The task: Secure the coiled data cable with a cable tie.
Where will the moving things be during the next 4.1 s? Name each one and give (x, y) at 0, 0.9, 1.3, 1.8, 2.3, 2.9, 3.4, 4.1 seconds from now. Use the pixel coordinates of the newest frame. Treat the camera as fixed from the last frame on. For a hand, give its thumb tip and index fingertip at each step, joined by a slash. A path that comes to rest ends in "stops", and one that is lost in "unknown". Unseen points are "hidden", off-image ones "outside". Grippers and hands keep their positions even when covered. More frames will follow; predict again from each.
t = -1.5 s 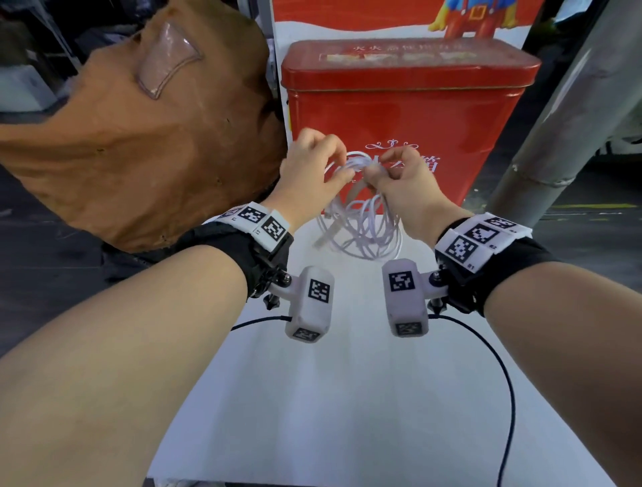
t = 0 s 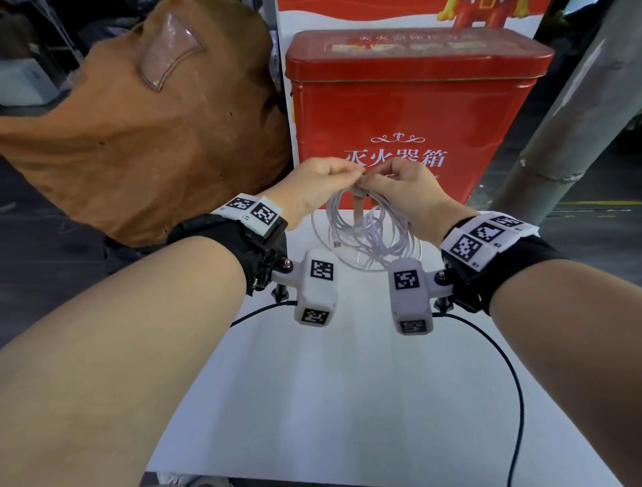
coiled white data cable: (367, 227) (361, 221) (363, 239) (361, 231) (364, 223) (364, 219) (364, 222) (349, 191)
light grey cable tie strap: (358, 201) (345, 202) (348, 218) (341, 203) (365, 188) (373, 184) (372, 173) (369, 157)
left hand: (359, 169)/(365, 175) (349, 183)/(344, 186) (351, 197)/(351, 202) (350, 190)/(349, 195) (360, 180)/(358, 182) (379, 186)/(373, 177) (382, 179)/(362, 166) (336, 143)/(343, 150)
right hand: (355, 180)/(363, 180) (363, 207)/(360, 179) (367, 223)/(353, 191) (351, 198)/(351, 192) (371, 175)/(367, 176) (374, 167)/(388, 162) (375, 149)/(371, 197) (333, 202)/(352, 201)

